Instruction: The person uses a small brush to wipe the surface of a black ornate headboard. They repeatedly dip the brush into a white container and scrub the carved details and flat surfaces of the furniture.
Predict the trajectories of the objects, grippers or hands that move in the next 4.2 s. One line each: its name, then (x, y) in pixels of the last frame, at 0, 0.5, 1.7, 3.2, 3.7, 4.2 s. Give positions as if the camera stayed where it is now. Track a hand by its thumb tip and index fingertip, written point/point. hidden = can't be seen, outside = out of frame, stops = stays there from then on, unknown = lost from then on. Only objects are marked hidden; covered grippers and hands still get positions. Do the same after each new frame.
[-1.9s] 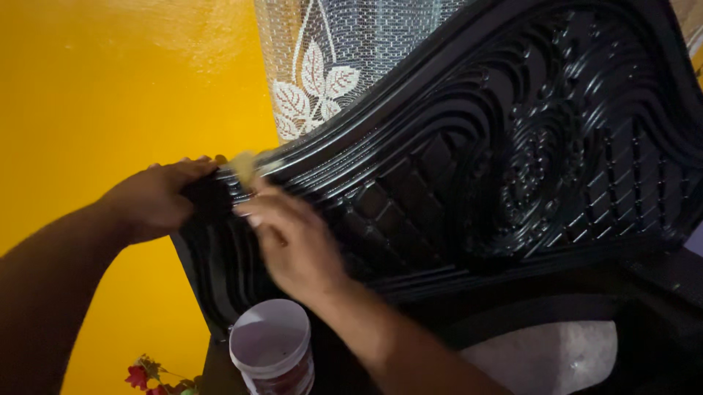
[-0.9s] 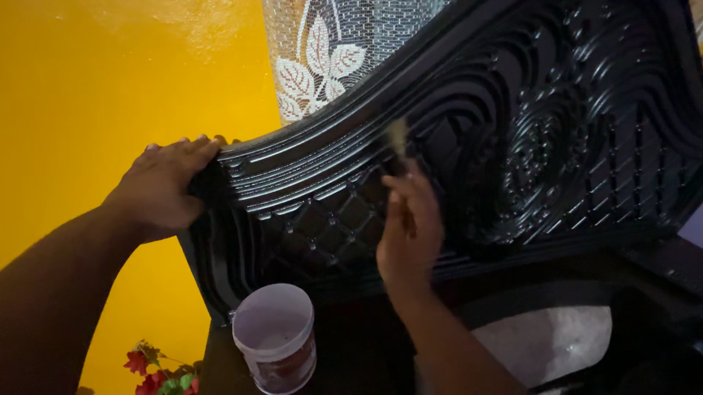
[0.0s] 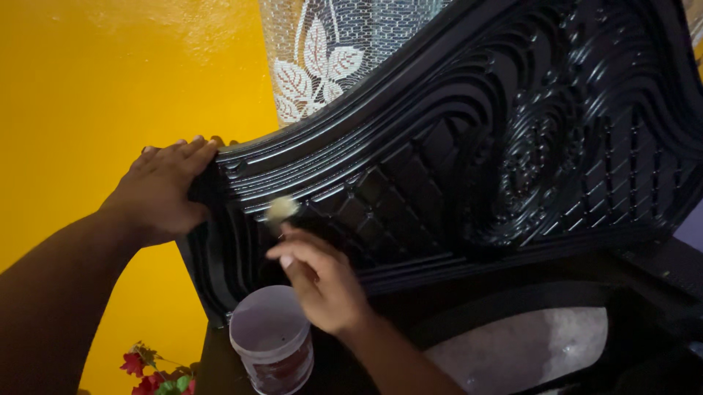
small paintbrush with red-brown handle: (289, 233) (284, 275) (402, 136) (260, 246) (296, 206) (335, 185)
right hand: (292, 261)/(280, 255) (276, 290)/(272, 278) (378, 161)/(374, 141) (277, 268)/(263, 261) (293, 232)/(281, 225) (327, 220)/(315, 208)

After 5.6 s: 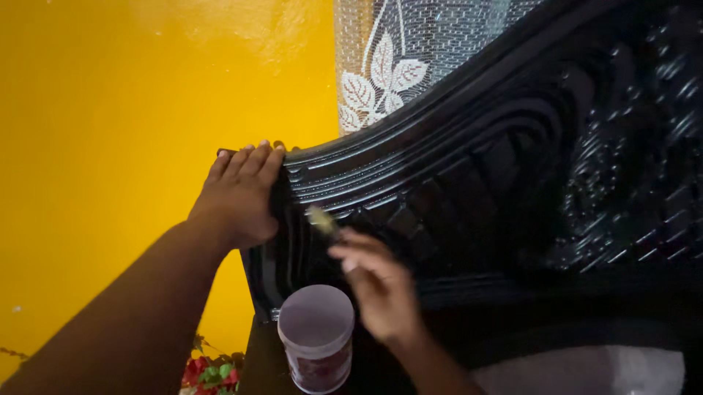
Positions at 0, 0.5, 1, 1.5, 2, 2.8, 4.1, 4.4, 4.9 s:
small paintbrush with red-brown handle: (341, 240) (316, 256) (341, 245) (368, 219) (346, 232) (328, 240) (329, 254) (316, 207) (303, 210)
left hand: (267, 220)/(276, 149) (266, 231)/(274, 148) (273, 225)/(280, 149) (274, 228)/(279, 146) (340, 244)/(339, 210) (338, 239)/(338, 222) (329, 266)/(340, 239) (320, 221)/(323, 205) (316, 217)/(315, 209)
right hand: (354, 261)/(341, 248) (333, 273)/(319, 261) (345, 266)/(336, 253) (365, 247)/(360, 233) (339, 244)/(340, 220) (422, 326)/(442, 330) (420, 336)/(445, 333) (420, 337)/(448, 339) (422, 337)/(449, 338)

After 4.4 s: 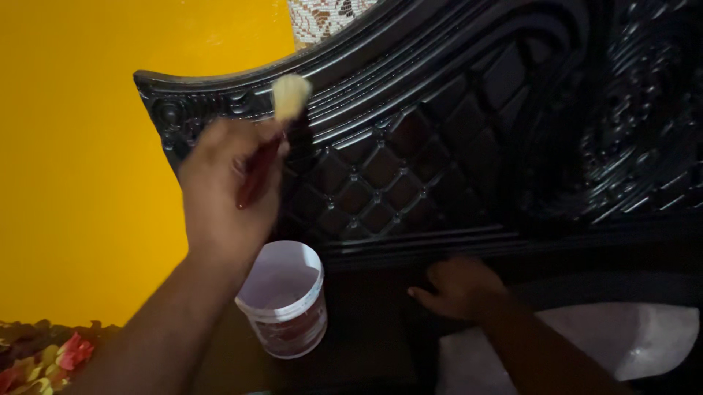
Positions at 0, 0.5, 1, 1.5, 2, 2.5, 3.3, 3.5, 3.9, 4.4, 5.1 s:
small paintbrush with red-brown handle: (274, 140) (255, 145) (255, 142) (258, 140) (268, 137) (293, 158) (290, 102) (318, 188) (291, 117) (273, 150) (290, 187)
left hand: (281, 161)/(283, 139) (276, 154)/(270, 143) (267, 164)/(267, 150) (272, 158)/(265, 154) (280, 148)/(277, 130) (305, 159)/(305, 141) (289, 130)/(299, 103) (316, 200)/(331, 173) (297, 137)/(303, 115) (277, 166)/(284, 141) (297, 194)/(303, 166)

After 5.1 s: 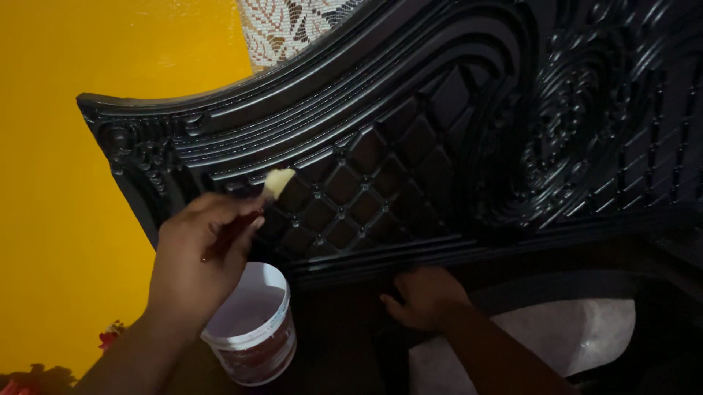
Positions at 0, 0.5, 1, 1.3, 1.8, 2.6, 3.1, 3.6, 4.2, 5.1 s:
small paintbrush with red-brown handle: (248, 215) (247, 221) (234, 229) (164, 176) (171, 186) (273, 193) (161, 214) (262, 195) (167, 198) (141, 196)
left hand: (255, 221)/(260, 194) (248, 226)/(252, 199) (236, 229)/(238, 206) (186, 187)/(177, 175) (195, 195)/(179, 177) (286, 186)/(272, 180) (178, 200)/(151, 211) (278, 188)/(263, 186) (186, 184)/(161, 191) (163, 181)/(135, 187)

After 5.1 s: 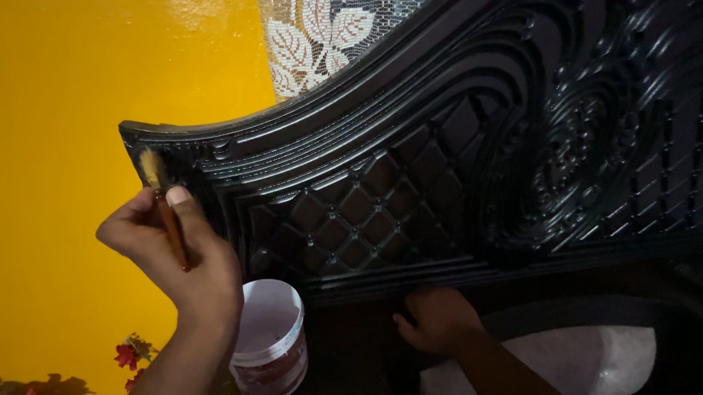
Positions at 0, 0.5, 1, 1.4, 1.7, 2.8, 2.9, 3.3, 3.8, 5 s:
small paintbrush with red-brown handle: (166, 210) (258, 198) (139, 205) (228, 199) (168, 204) (253, 210) (253, 210) (265, 216) (366, 185) (324, 236)
left hand: (187, 196)/(161, 201) (268, 186)/(255, 185) (160, 193)/(129, 200) (244, 191)/(228, 188) (186, 189)/(174, 197) (268, 201)/(245, 197) (269, 200)/(245, 195) (278, 208)/(255, 200) (232, 219)/(220, 141) (173, 166)/(209, 124)
right hand: (398, 321)/(421, 322) (395, 320)/(417, 319) (396, 320)/(420, 321) (395, 318)/(416, 316) (395, 318)/(416, 315) (390, 311)/(412, 311) (371, 292)/(388, 287) (280, 241)/(260, 193) (353, 186)/(353, 169) (314, 239)/(313, 225)

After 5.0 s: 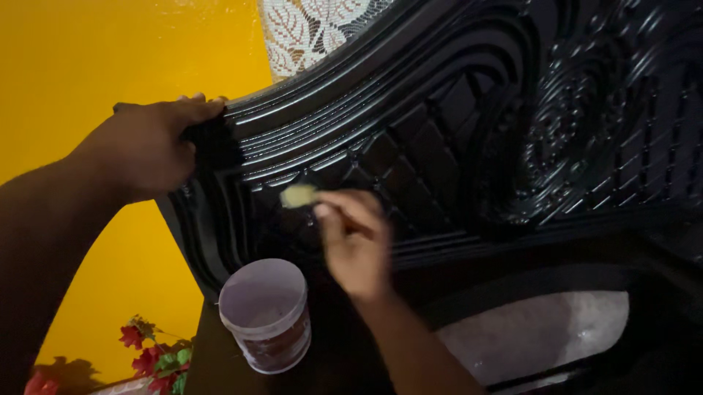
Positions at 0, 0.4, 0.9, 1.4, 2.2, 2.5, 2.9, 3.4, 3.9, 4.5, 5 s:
small paintbrush with red-brown handle: (333, 207) (281, 228) (342, 207) (296, 271) (281, 275) (291, 199) (379, 179) (327, 201) (270, 237) (284, 225) (285, 226)
left hand: (182, 144)/(214, 102) (183, 154)/(218, 101) (187, 155)/(220, 97) (189, 161)/(219, 97) (190, 165)/(216, 98) (189, 167)/(218, 98) (192, 167)/(218, 96) (197, 170)/(220, 95) (197, 172)/(219, 95) (193, 175)/(220, 96) (207, 179)/(222, 98)
right hand: (323, 211)/(322, 197) (273, 244)/(265, 224) (339, 233)/(335, 219) (285, 276)/(286, 269) (265, 303)/(264, 290) (275, 210)/(277, 190) (367, 198)/(369, 178) (327, 216)/(322, 201) (278, 246)/(266, 237) (296, 242)/(282, 234) (299, 246)/(292, 234)

